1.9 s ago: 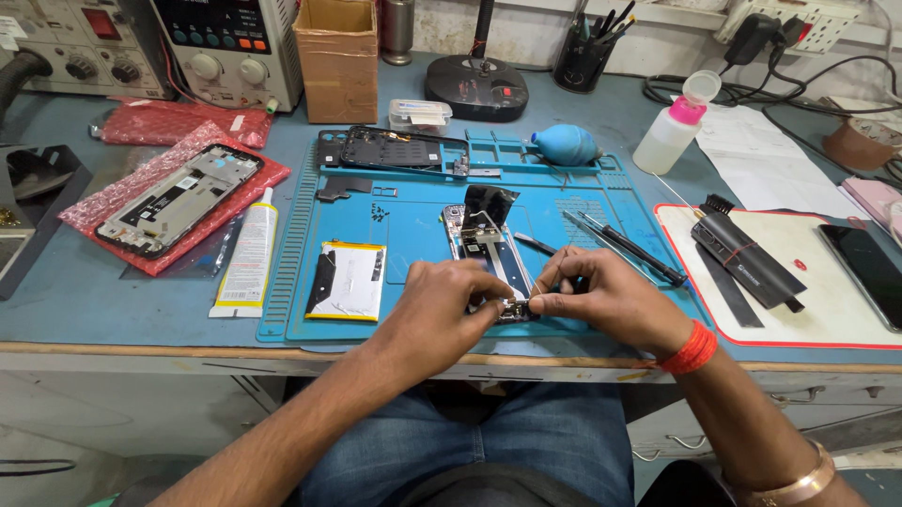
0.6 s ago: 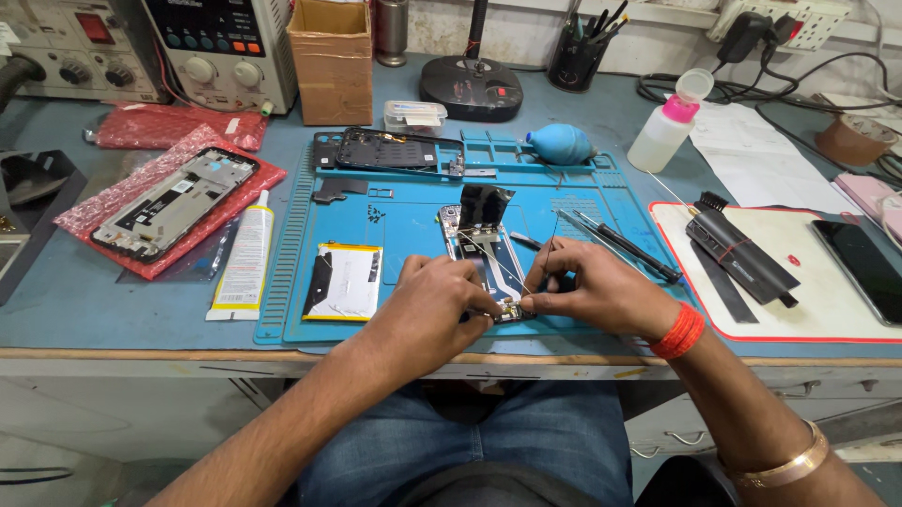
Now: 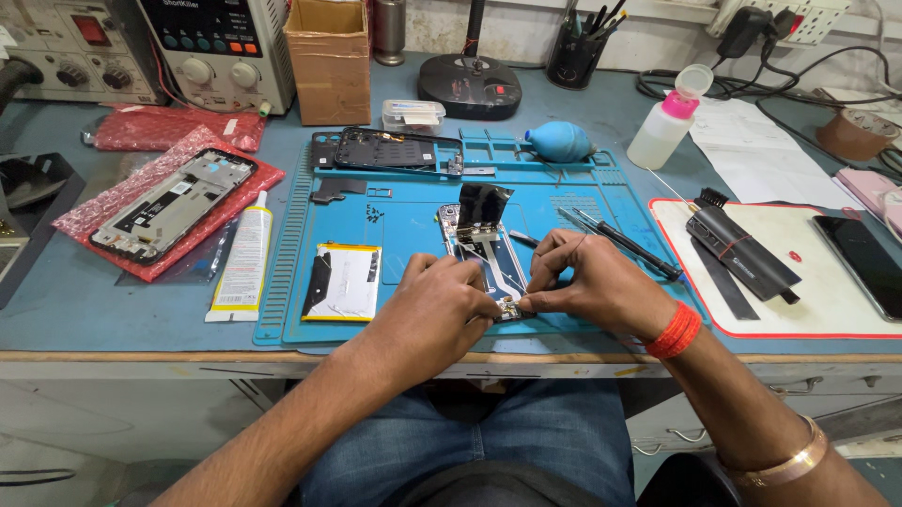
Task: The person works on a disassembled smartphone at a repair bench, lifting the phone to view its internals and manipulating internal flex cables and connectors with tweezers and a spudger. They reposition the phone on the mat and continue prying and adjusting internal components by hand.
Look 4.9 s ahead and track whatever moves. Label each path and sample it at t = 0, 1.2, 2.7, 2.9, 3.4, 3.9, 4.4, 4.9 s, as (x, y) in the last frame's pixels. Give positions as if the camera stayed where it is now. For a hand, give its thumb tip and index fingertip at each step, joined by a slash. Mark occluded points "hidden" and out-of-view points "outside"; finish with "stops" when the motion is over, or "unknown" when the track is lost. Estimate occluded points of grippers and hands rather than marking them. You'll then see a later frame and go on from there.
disassembled smartphone with black film flap: (483, 259) (485, 260) (486, 208) (491, 192) (499, 191) (497, 193) (489, 196) (496, 201)
left hand: (486, 327)/(495, 321) (476, 323)/(514, 313) (485, 264)/(430, 206) (491, 275)/(486, 246) (492, 284)/(480, 253) (495, 285)/(481, 258) (493, 283)/(477, 255) (493, 291)/(479, 260)
right hand: (526, 310)/(536, 300) (547, 311)/(545, 285) (537, 264)/(532, 235) (528, 265)/(527, 230) (517, 283)/(525, 250) (513, 289)/(525, 248) (510, 285)/(512, 247) (510, 279)/(504, 252)

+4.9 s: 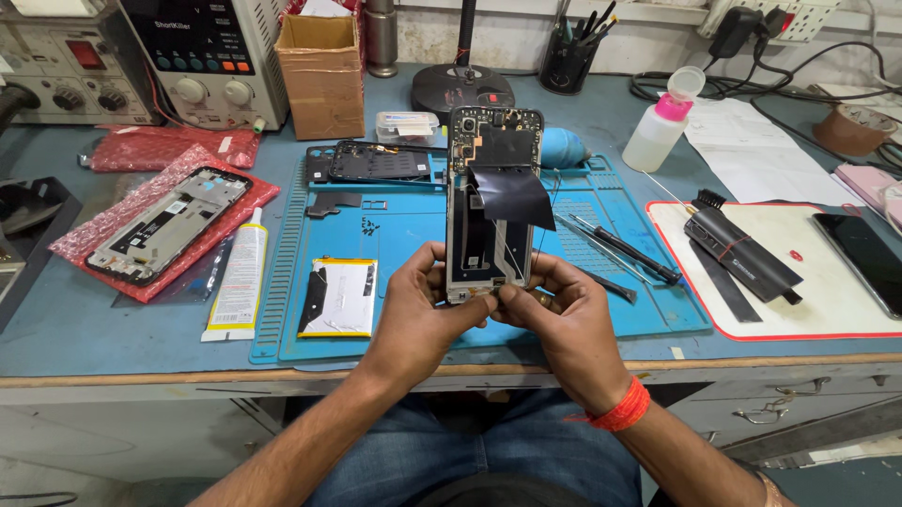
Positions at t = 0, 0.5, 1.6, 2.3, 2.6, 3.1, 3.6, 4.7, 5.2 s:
disassembled smartphone with black film flap: (492, 210) (490, 212) (487, 214) (480, 218) (483, 221) (491, 221) (486, 222) (489, 225) (476, 220)
left hand: (492, 300)/(477, 269) (490, 301)/(477, 270) (480, 286)/(485, 261) (485, 285)/(486, 268) (492, 300)/(490, 266) (497, 299)/(495, 274) (497, 297)/(497, 269) (497, 301)/(501, 268) (489, 291)/(488, 262)

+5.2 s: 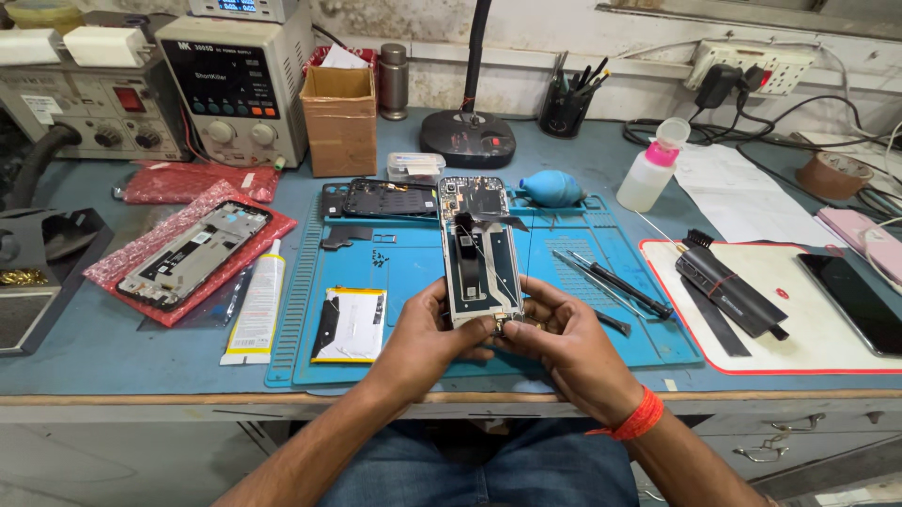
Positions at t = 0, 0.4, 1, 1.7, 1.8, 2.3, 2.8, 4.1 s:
disassembled smartphone with black film flap: (479, 253) (459, 286) (471, 322) (480, 331) (480, 332) (482, 335) (481, 336) (488, 334)
left hand: (491, 321)/(490, 294) (433, 265)/(392, 217) (429, 314)/(443, 274) (425, 321)/(442, 280) (425, 319)/(443, 284) (441, 313)/(444, 285) (440, 314)/(443, 286) (446, 304)/(443, 299)
right hand: (511, 325)/(500, 279) (536, 305)/(513, 286) (545, 306)/(528, 275) (533, 314)/(521, 282) (534, 315)/(522, 285) (534, 314)/(525, 281) (482, 303)/(474, 291) (536, 291)/(534, 284)

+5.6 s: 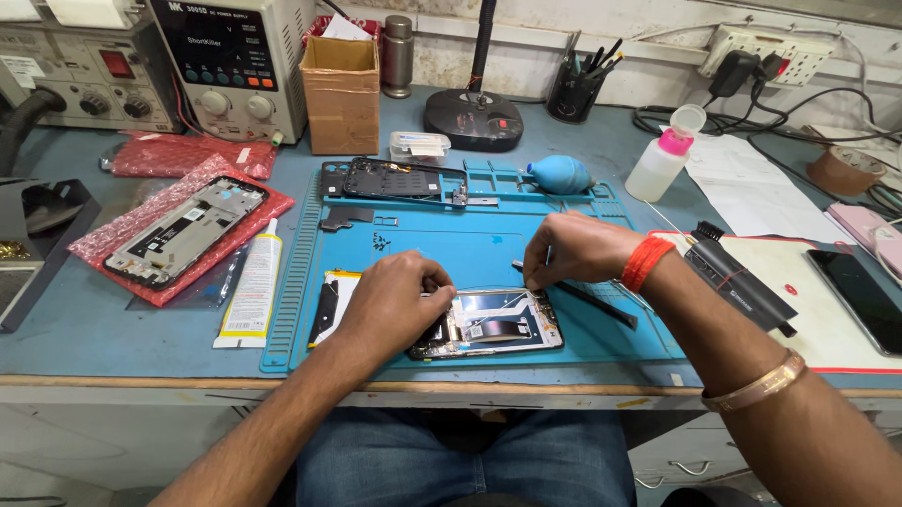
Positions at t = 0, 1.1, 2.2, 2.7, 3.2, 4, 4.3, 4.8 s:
metal tweezers: (622, 292) (622, 292) hidden hidden hidden hidden hidden (604, 274)
left hand: (450, 292)/(445, 290) (458, 297)/(454, 288) (453, 290)/(458, 280) (445, 290)/(453, 280) (431, 287)/(449, 280) (428, 290)/(436, 283) (437, 284)/(443, 272) (427, 288)/(426, 272)
right hand: (535, 288)/(531, 283) (532, 290)/(523, 284) (523, 283)/(518, 282) (505, 279)/(500, 279) (491, 283)/(488, 281) (474, 281)/(468, 283) (471, 268)/(465, 255) (604, 279)/(614, 266)

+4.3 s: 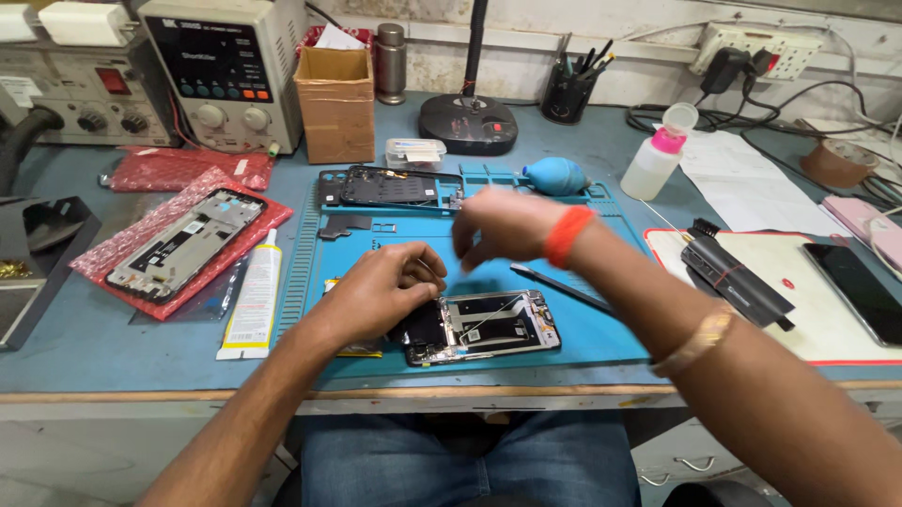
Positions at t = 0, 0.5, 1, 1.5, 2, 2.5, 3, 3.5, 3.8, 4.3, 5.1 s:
metal tweezers: hidden (603, 274) (570, 189) (502, 244) (495, 251) (493, 251) (489, 252) (486, 252) (488, 249) (510, 228) (514, 226)
left hand: (437, 289)/(443, 276) (427, 293)/(426, 277) (441, 297)/(436, 282) (435, 298)/(435, 292) (437, 299)/(432, 292) (436, 301)/(432, 294) (434, 298)/(432, 291) (434, 299)/(434, 293) (434, 299)/(433, 292) (434, 304)/(429, 295) (436, 303)/(426, 296)
right hand: (470, 271)/(464, 259) (603, 278)/(613, 265) (565, 204)/(562, 207) (494, 257)/(502, 240) (489, 262)/(494, 247) (488, 264)/(492, 245) (480, 265)/(483, 247) (480, 263)/(482, 247) (479, 262)/(483, 248) (503, 239)/(508, 225) (504, 238)/(512, 223)

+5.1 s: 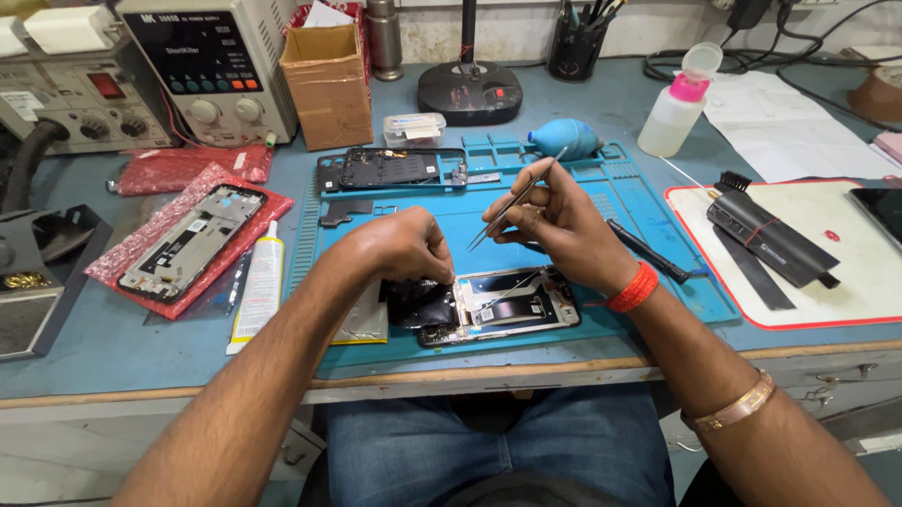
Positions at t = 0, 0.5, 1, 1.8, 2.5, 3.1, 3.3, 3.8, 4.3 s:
metal tweezers: (517, 199) (521, 197) (549, 193) (509, 256) (494, 238) stops
left hand: (447, 283)/(438, 277) (451, 279)/(442, 278) (449, 278)/(442, 272) (452, 277)/(454, 270) (450, 283)/(448, 265) (451, 285)/(446, 261) stops
right hand: (511, 211)/(518, 194) (514, 209)/(522, 194) (540, 208)/(549, 191) (509, 273)/(505, 252) (487, 256)/(493, 233) (483, 256)/(491, 234) stops

